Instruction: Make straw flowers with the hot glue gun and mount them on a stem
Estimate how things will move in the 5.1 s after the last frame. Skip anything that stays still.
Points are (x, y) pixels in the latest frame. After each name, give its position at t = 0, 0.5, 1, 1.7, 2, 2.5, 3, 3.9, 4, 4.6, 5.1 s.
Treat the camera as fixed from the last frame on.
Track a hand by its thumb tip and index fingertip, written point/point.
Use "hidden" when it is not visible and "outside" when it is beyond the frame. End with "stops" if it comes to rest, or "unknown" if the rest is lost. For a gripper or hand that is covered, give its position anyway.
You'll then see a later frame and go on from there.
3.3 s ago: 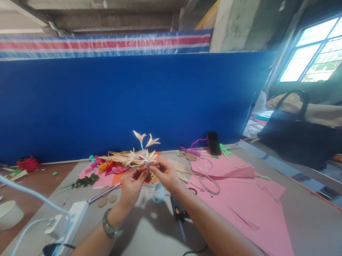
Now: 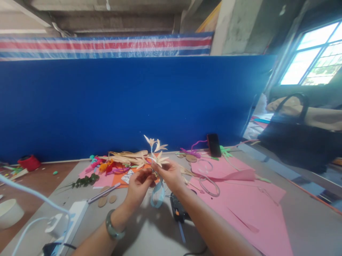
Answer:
straw flower sprig on blue stem: (152, 154) (151, 154) (145, 154) (144, 154) (144, 154) (148, 153) (149, 153) (147, 153) stops
single straw flower: (158, 160) (157, 160) (153, 156) (152, 155) (152, 156) (153, 160) (152, 161) (145, 163) stops
left hand: (154, 174)/(153, 172) (152, 172)/(153, 174) (148, 170)/(149, 171) (146, 170)/(147, 170) (147, 171)/(148, 170) (149, 172)/(151, 172) (151, 174)/(152, 172) (148, 172)/(150, 171) stops
right hand: (152, 163)/(156, 168) (150, 167)/(155, 169) (152, 168)/(151, 169) (149, 174)/(148, 171) (150, 169)/(149, 168) (151, 166)/(152, 169) (152, 168)/(153, 171) (151, 168)/(151, 171) (150, 169)/(151, 171) (149, 170)/(148, 171) (150, 172)/(148, 175)

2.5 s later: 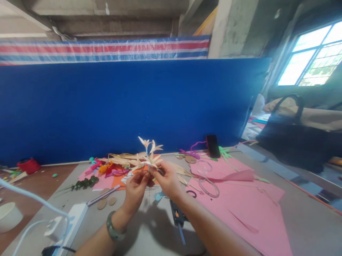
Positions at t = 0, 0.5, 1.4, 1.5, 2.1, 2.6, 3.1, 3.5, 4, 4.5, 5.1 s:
single straw flower: (152, 161) (151, 162) (144, 164) (143, 164) (143, 167) (143, 166) (143, 167) (148, 168) (151, 163) (155, 161) (155, 162)
right hand: (150, 167)/(151, 170) (151, 169)/(153, 172) (150, 169)/(150, 172) (150, 170)/(150, 172) (149, 172)/(148, 172) (150, 173)/(148, 177) (148, 174)/(147, 179) (147, 172)/(147, 176) (148, 170)/(150, 172) (150, 169)/(151, 174) (151, 170)/(151, 175)

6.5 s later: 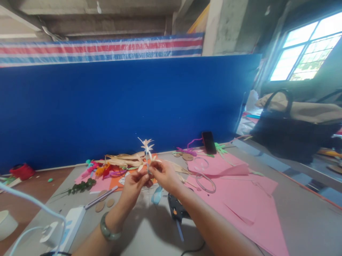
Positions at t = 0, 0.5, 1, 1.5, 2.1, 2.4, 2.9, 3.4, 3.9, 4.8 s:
straw flower sprig on blue stem: (146, 155) (140, 154) (136, 155) (135, 156) (130, 157) stops
light blue tape roll: (157, 196) (158, 195) (158, 195) (159, 195) (160, 192) (160, 192) (161, 191) (162, 190) (159, 192) (157, 191)
left hand: (150, 174)/(152, 173) (146, 171)/(145, 169) (146, 173)/(144, 174) (146, 174)/(141, 175) (141, 168)/(141, 170) (140, 167)/(140, 168) (140, 167)/(140, 170) (140, 168)/(137, 170) (139, 168)/(135, 169) (141, 170)/(136, 173)

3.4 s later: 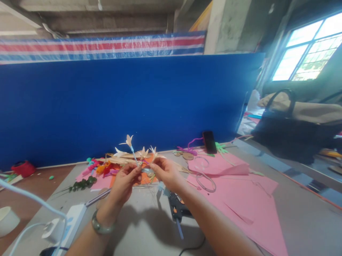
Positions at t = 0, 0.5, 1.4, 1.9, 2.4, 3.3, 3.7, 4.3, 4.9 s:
straw flower sprig on blue stem: (133, 154) (131, 154) (132, 156) (127, 158) (132, 153) (131, 156) (131, 156) (138, 159) (137, 159)
single straw flower: (154, 153) (156, 154) (158, 154) (159, 152) (158, 151) (158, 152) (153, 157) (147, 166) (146, 165)
light blue tape roll: (163, 188) (160, 190) (158, 190) (158, 189) (159, 190) (158, 191) (150, 191) stops
right hand: (149, 163)/(151, 166) (150, 163)/(149, 167) (150, 162)/(153, 165) (151, 159)/(153, 163) (151, 160)/(153, 164) (151, 159)/(152, 164) (148, 164)/(149, 168) (143, 176)/(144, 178) (144, 174)/(146, 175)

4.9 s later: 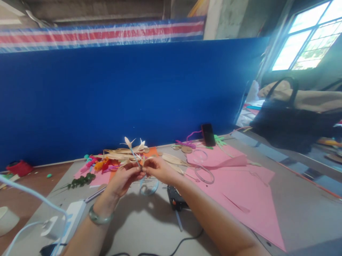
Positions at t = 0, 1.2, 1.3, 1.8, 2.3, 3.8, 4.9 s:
straw flower sprig on blue stem: (135, 154) (140, 153) (139, 153) (139, 154) (143, 154) (143, 153) (148, 149)
left hand: (142, 168)/(139, 165) (146, 170)/(144, 168) (146, 169)/(145, 168) (146, 170)/(142, 167) (145, 174)/(146, 170) (147, 171)/(145, 167) (149, 170)/(147, 169)
right hand: (142, 169)/(144, 170) (142, 166)/(145, 166) (142, 166)/(144, 166) (141, 167)/(143, 167) (142, 170)/(144, 171) (142, 167)/(144, 169) (146, 161)/(150, 163)

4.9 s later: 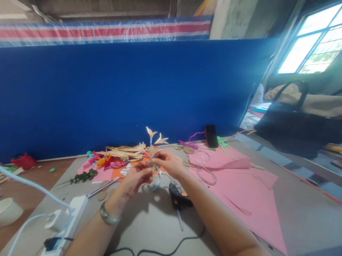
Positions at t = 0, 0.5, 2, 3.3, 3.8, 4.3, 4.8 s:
left hand: (152, 168)/(150, 167) (150, 165)/(148, 167) (147, 163)/(146, 165) (148, 163)/(148, 165) (148, 164)/(150, 167) stops

